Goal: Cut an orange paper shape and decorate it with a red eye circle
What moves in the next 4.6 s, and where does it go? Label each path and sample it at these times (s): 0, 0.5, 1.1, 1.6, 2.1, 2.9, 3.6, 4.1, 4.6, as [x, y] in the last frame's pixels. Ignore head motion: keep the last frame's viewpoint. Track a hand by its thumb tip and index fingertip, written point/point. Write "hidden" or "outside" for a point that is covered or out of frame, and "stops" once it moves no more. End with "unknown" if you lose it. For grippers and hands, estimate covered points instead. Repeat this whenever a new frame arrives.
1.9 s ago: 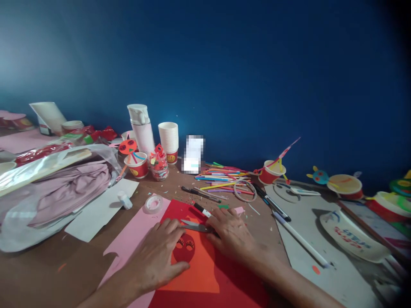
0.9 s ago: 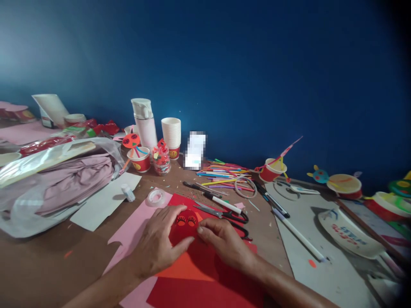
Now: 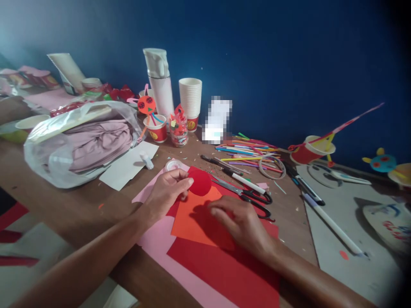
red paper circle: [200, 181] [198, 179] [200, 187] [205, 200] [207, 197] [206, 204] [207, 210] [206, 215] [206, 211]
small orange paper eye with black lashes: hidden hidden [210, 207] [217, 192] [214, 192] [207, 193] [209, 198] [208, 205] [203, 198]
left hand: [196, 180]/[191, 184] [193, 178]/[187, 182] [198, 186]/[192, 186] [205, 198]/[199, 197] [208, 196]/[204, 196] [209, 198]/[203, 206] [210, 201]/[203, 207] [207, 211]/[205, 210] [208, 206]/[205, 202]
right hand: [211, 209]/[206, 215] [194, 235]/[193, 234] [214, 202]/[211, 214] [224, 191]/[220, 197] [218, 194]/[219, 196] [212, 197]/[216, 205] [214, 198]/[216, 205] [216, 201]/[215, 208] [215, 204]/[206, 197]

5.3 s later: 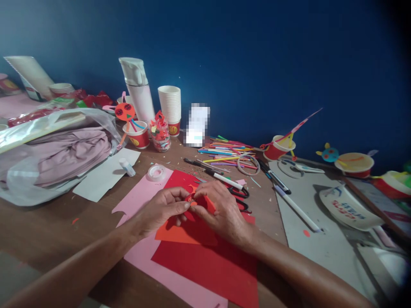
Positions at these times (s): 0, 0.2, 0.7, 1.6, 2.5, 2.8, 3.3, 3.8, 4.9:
red paper circle: [191, 213] [192, 212] [192, 211] [174, 183] [173, 205] [182, 218] [185, 219] stops
small orange paper eye with black lashes: [192, 202] [193, 201] [192, 200] [169, 177] [170, 199] [180, 214] stops
left hand: [194, 204]/[190, 204] [194, 203]/[189, 204] [192, 203]/[188, 204] [171, 180]/[169, 184] [169, 201]/[167, 198] [179, 215]/[180, 207] [175, 218]/[181, 217] [177, 238]/[184, 224] [181, 243]/[188, 226]
right hand: [193, 205]/[194, 201] [191, 207]/[196, 202] [195, 204]/[196, 202] [200, 195]/[196, 198] [189, 220]/[189, 222] [205, 207]/[206, 209] [206, 203]/[203, 209] [202, 220]/[198, 218] [199, 215]/[197, 216]

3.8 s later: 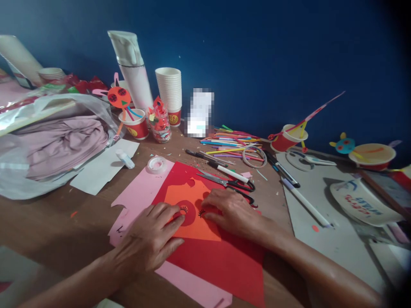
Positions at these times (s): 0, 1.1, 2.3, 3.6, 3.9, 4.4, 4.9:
small orange paper eye with black lashes: [200, 214] [197, 211] [193, 211] stops
right hand: [205, 214]/[201, 212] [202, 210]/[199, 210] [202, 213]/[199, 217] [200, 223]/[195, 218] [199, 223]/[194, 218] [205, 217]/[195, 213] [203, 220]/[195, 215]

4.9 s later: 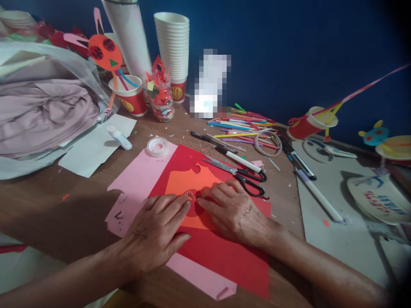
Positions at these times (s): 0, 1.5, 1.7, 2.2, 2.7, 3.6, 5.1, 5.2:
right hand: [209, 210]/[199, 204] [226, 183]/[216, 181] [220, 191]/[210, 189] [210, 209]/[202, 204] stops

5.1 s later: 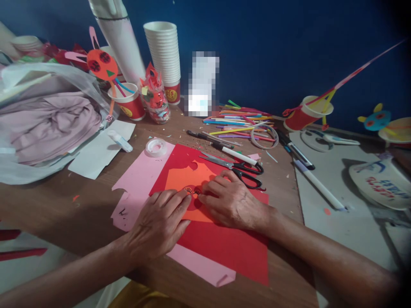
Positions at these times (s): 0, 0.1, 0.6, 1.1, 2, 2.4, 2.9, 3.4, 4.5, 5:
white pen with pale blue cap: [319, 185] [319, 185] [319, 185] [319, 185] [319, 185] [319, 185] [319, 185] [319, 185] [319, 185] [311, 176]
right hand: [204, 203]/[201, 200] [205, 203]/[201, 200] [205, 203]/[200, 200] [205, 203]/[201, 200] [205, 202]/[201, 200] [217, 183]/[209, 183] [237, 152]/[231, 154] [240, 150]/[235, 152] [234, 157]/[235, 157] [276, 148]/[274, 151]

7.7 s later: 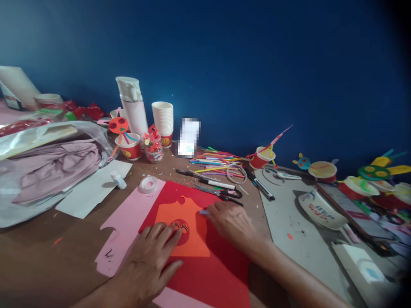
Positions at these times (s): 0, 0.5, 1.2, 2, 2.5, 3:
white marker with black cap: [220, 184] [220, 184] [194, 235] [187, 245] [188, 243] [201, 211]
white pen with pale blue cap: [212, 215] [237, 231] stops
right hand: [210, 214]/[212, 216] [222, 195]/[223, 196] [199, 230]/[207, 229] [190, 249]/[198, 240] [193, 241]/[204, 240] [210, 211]/[211, 212]

